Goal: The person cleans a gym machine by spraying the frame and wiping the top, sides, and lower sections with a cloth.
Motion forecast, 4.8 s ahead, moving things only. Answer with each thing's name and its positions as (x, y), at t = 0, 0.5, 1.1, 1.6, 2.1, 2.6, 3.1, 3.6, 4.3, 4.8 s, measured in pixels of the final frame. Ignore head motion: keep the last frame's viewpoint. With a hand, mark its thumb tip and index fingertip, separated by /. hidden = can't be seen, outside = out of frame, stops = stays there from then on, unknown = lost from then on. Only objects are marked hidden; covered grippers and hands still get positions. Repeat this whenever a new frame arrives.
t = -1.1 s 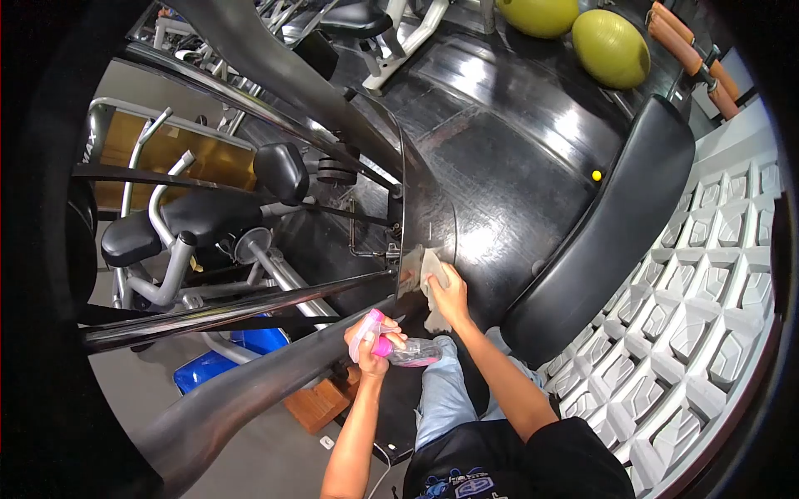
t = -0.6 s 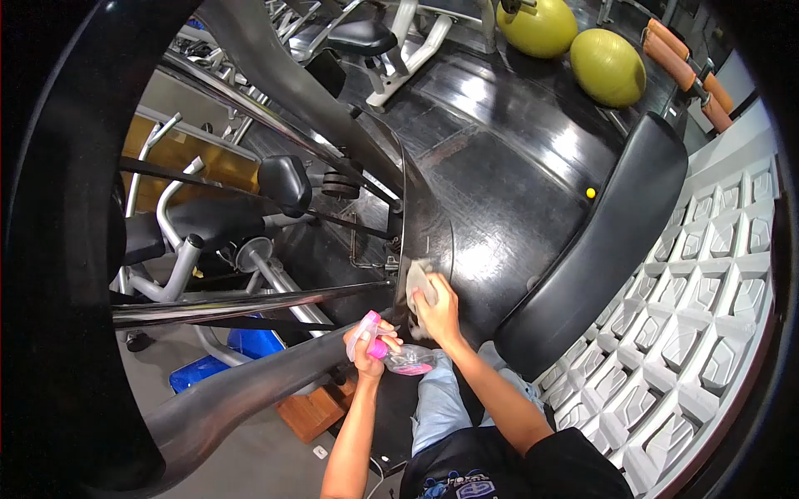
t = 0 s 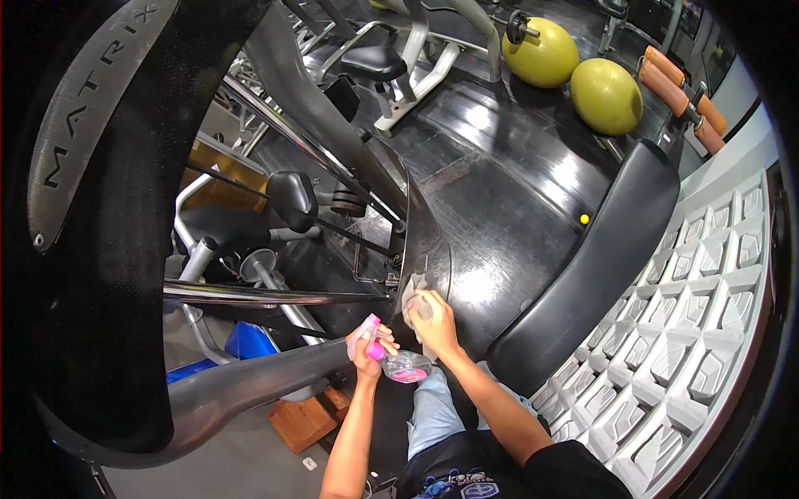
clear spray bottle with pink nozzle: (391, 358) (393, 360) (391, 359) (396, 349) (404, 324) (420, 274) (421, 268) (422, 265) (422, 268) (421, 272)
beige cleaning cloth: (417, 306) (416, 311) (416, 302) (419, 291) (423, 256) (428, 238) (431, 235) (438, 263) (431, 225) (431, 214)
left hand: (360, 330)/(386, 328) (363, 332)/(386, 329) (370, 325)/(393, 329) (377, 304)/(398, 314) (383, 283)/(405, 290) (416, 254)/(417, 264) (419, 251)/(419, 256) (421, 249)/(419, 255) (416, 255)/(415, 253) (409, 248)/(414, 250)
right hand: (411, 303)/(418, 291) (409, 314)/(415, 302) (410, 297)/(418, 287) (413, 287)/(421, 276) (421, 260)/(427, 250) (425, 244)/(429, 234) (429, 235)/(434, 228) (438, 254)/(442, 248) (431, 221)/(435, 214) (426, 212)/(429, 205)

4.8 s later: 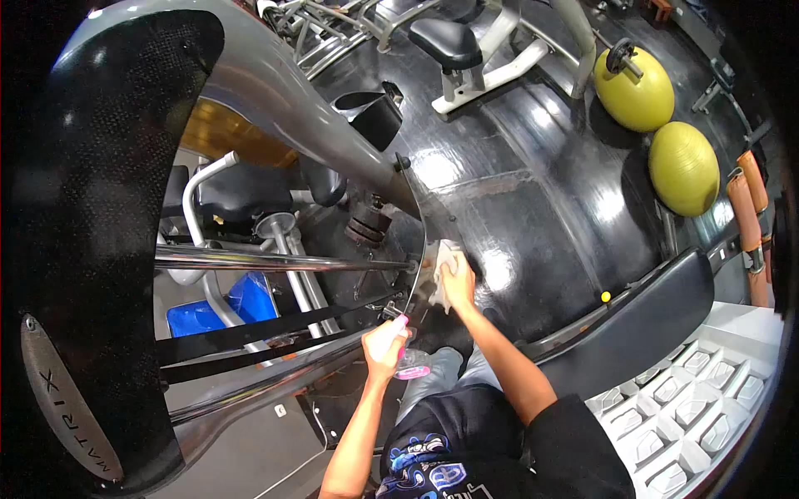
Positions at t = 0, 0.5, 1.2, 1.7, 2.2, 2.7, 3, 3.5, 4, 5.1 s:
clear spray bottle with pink nozzle: (404, 357) (406, 356) (406, 356) (407, 357) (434, 310) (429, 296) stops
beige cleaning cloth: (447, 268) (440, 262) (433, 293) (436, 292) (441, 259) (441, 262) (442, 235) (448, 245) (455, 271) (445, 240)
left hand: (402, 330)/(407, 328) (402, 332)/(406, 321) (406, 329)/(412, 323) (409, 329)/(413, 317) (421, 285)/(429, 278) (415, 276)/(421, 274) (420, 275)/(423, 274) (434, 274)/(432, 271) (434, 272)/(432, 276) (430, 277)/(429, 264)
right hand: (442, 266)/(449, 257) (438, 265)/(446, 253) (424, 305)/(431, 293) (429, 295)/(436, 281) (436, 278)/(440, 261) (440, 275)/(441, 261) (440, 238)/(445, 231) (445, 243)/(451, 236) (452, 271)/(455, 261) (444, 241)/(444, 230)

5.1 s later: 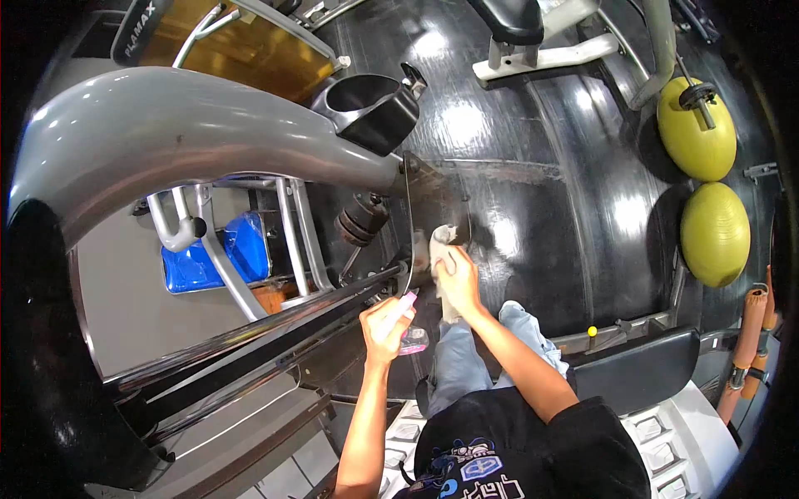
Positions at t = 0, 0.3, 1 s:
beige cleaning cloth: (442, 259) (423, 237) (434, 254)
right hand: (440, 261)/(443, 248) (423, 252)/(425, 236) (431, 259)/(435, 247)

